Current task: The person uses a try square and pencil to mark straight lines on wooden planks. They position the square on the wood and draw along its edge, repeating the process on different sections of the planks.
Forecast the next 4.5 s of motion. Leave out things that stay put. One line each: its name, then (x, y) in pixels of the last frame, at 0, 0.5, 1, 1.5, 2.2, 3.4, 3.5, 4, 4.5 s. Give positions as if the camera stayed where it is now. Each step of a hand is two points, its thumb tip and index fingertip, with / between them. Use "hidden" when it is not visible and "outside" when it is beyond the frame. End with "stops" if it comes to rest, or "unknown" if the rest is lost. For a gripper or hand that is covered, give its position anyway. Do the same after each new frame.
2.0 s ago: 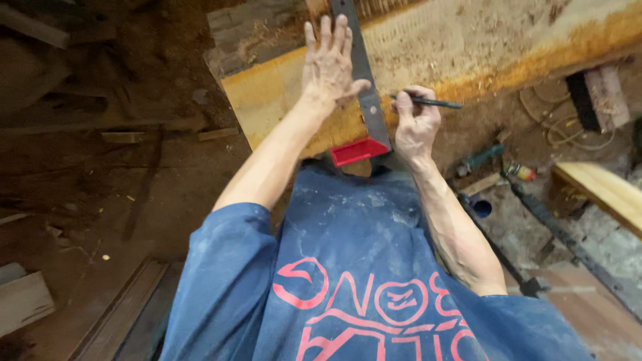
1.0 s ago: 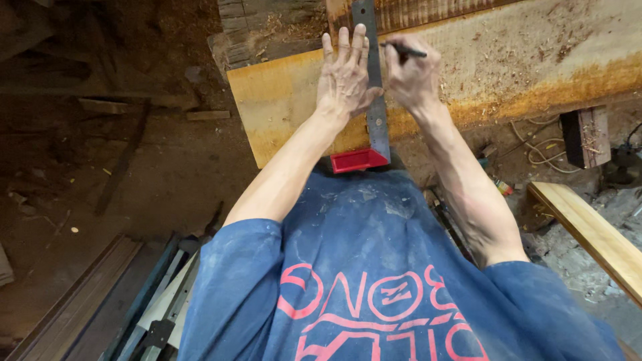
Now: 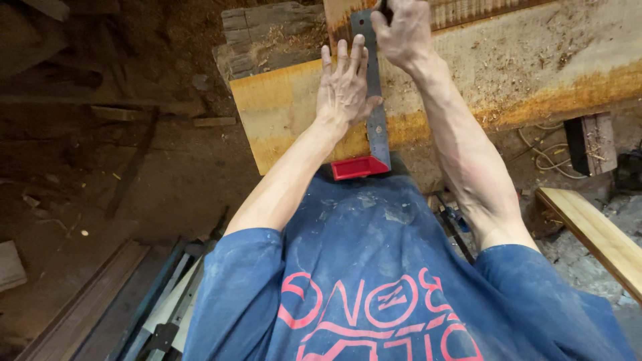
try square with red handle: (377, 118) (377, 117) (376, 118) (377, 115) (376, 117) (344, 89) (342, 91) (414, 109) outside
dark pencil: (384, 5) (403, 32) (403, 49) (408, 64) (401, 21) (405, 136) (389, 136) (422, 171) hidden
right hand: (379, 7)/(383, 7) (384, 28)/(385, 25) (384, 38)/(383, 36) (389, 60)/(388, 59) (379, 14)/(381, 15) (377, 156)/(392, 151) (370, 159)/(382, 155) (402, 175)/(422, 176) outside/(637, 212)

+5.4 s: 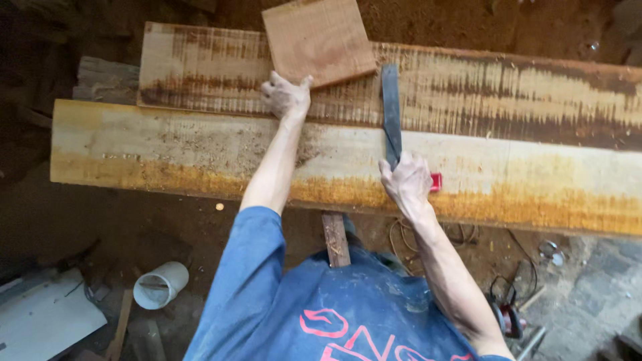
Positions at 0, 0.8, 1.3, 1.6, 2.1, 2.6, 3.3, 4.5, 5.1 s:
dark pencil: hidden (334, 54) (544, 187) (555, 236) (568, 289) (576, 323) outside outside outside
square wooden offcut: (319, 42) (319, 41) (447, 119) (512, 262) (476, 272) (522, 248) stops
left hand: (308, 80)/(269, 74) (317, 78)/(316, 84) (440, 190)/(435, 173) (507, 287)/(501, 276) (572, 320)/(561, 309) outside/(636, 284) outside outside outside
right hand: (382, 164)/(401, 161) (332, 75)/(349, 63) (514, 171)/(516, 161) (566, 319)/(565, 310) (526, 295)/(517, 296) (583, 318)/(566, 315) outside outside outside

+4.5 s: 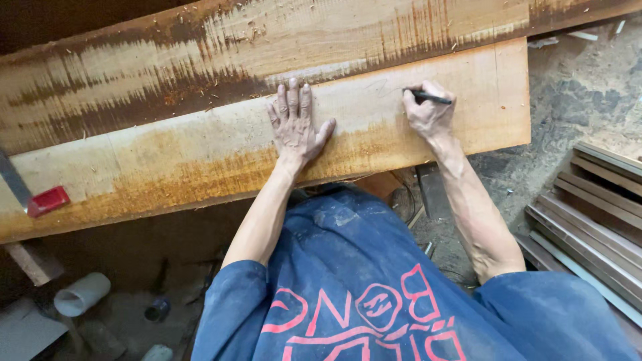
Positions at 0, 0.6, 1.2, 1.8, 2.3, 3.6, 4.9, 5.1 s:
try square with red handle: (18, 187) (18, 187) (18, 187) (18, 187) (51, 166) (129, 98) (203, 159) (372, 137)
dark pencil: (427, 96) (398, 58) (411, 87) (262, 115) (82, 190) (135, 108) (269, 203) (399, 195)
long pale plank with orange edge: (221, 152) (221, 152) (221, 152) (221, 152) (221, 152) (157, 166) (186, 162) (220, 156)
left hand: (334, 123)/(305, 85) (339, 117)/(306, 81) (337, 116)/(307, 82) (117, 178)/(103, 183) (59, 183)/(46, 195) (96, 200)/(130, 194) (184, 182)/(157, 171) (278, 170)/(257, 152)
right hand: (403, 97)/(406, 100) (381, 52)/(380, 57) (384, 87)/(378, 96) (259, 130)/(263, 143) (92, 213)/(94, 194) (166, 128)/(156, 113) (237, 199)/(237, 190) (370, 187)/(366, 174)

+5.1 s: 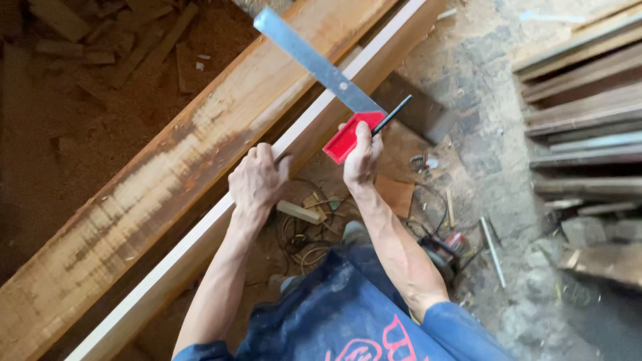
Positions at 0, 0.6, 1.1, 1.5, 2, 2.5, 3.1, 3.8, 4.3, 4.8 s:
try square with red handle: (339, 84) (379, 40) (422, 10) outside outside outside outside outside outside (319, 78)
dark pencil: (390, 116) (418, 75) (456, 50) outside (504, 7) outside outside outside (457, 17) (379, 91)
long pale plank with orange edge: (246, 196) (281, 159) (266, 169) (265, 166) (265, 166) (265, 166) (265, 166) (265, 166) (265, 166) (213, 225)
left hand: (292, 160)/(270, 159) (340, 91)/(330, 73) (332, 76)/(317, 67) (418, 52)/outside (424, 38)/outside (428, 36)/outside (430, 36)/outside (428, 36)/outside (420, 65)/outside (272, 173)/(259, 157)
right hand: (366, 127)/(357, 122) (397, 86)/(387, 86) (433, 58)/(421, 59) (438, 1)/(420, 3) outside/(465, 7) outside outside outside (418, 38)/(434, 41) (348, 120)/(366, 117)

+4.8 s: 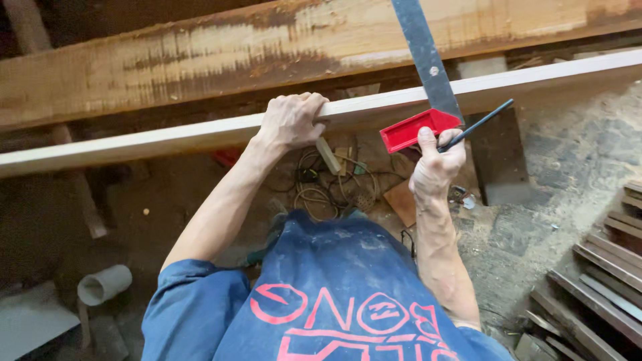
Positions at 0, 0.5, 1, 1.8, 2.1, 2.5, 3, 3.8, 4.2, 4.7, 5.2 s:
try square with red handle: (433, 71) (285, 109) (174, 130) (141, 113) (143, 117) (142, 120) (149, 117) (151, 119) (147, 115) (140, 117) (35, 156)
dark pencil: (476, 125) (319, 158) (207, 172) (170, 156) (167, 164) (179, 161) (185, 154) (154, 159) (176, 144) (174, 145) (63, 187)
long pale plank with orange edge: (246, 130) (190, 136) (147, 141) (179, 139) (179, 139) (179, 139) (179, 139) (179, 139) (179, 139) (99, 143) (33, 158)
left hand: (324, 123)/(324, 101) (176, 142)/(169, 128) (140, 153)/(125, 123) (127, 168)/(135, 144) (128, 171)/(141, 149) (127, 175)/(139, 153) (133, 173)/(144, 150) (138, 175)/(149, 149) (148, 171)/(153, 148) (98, 154)/(71, 130) outside
right hand: (426, 129)/(443, 139) (286, 159)/(299, 170) (182, 177)/(190, 190) (141, 155)/(142, 154) (140, 160)/(142, 160) (152, 163)/(165, 180) (175, 164)/(171, 168) (137, 147)/(139, 142) (158, 160)/(171, 165) (157, 157)/(171, 158) (57, 197)/(65, 201)

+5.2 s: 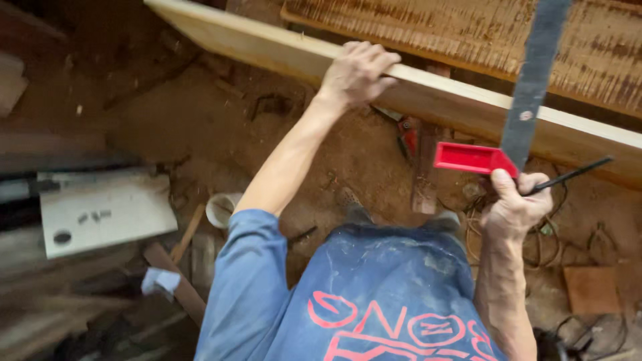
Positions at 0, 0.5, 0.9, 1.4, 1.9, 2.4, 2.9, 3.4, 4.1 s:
try square with red handle: (525, 115) (404, 71) (302, 46) (262, 3) (262, 3) (262, 3) (260, 1) (263, 0) (407, 177)
dark pencil: (567, 176) (445, 116) (338, 86) (283, 55) (297, 69) (264, 47) (257, 35) (284, 50) hidden
long pale plank with orange edge: (441, 100) (382, 85) (357, 78) (367, 79) (367, 79) (367, 79) (367, 79) (367, 79) (482, 103)
left hand: (396, 81)/(394, 58) (302, 58)/(292, 33) (247, 39)/(241, 15) (227, 51)/(240, 24) (229, 54)/(244, 33) (229, 56)/(244, 32) (228, 54)/(243, 31) (227, 55)/(239, 22) (324, 60)/(328, 33)
right hand: (499, 173)/(524, 186) (397, 124)/(420, 135) (301, 96)/(318, 106) (252, 51)/(261, 67) (289, 64)/(282, 64) (257, 31)/(262, 27) (247, 20)/(252, 15) (250, 48)/(262, 63) (360, 183)/(374, 171)

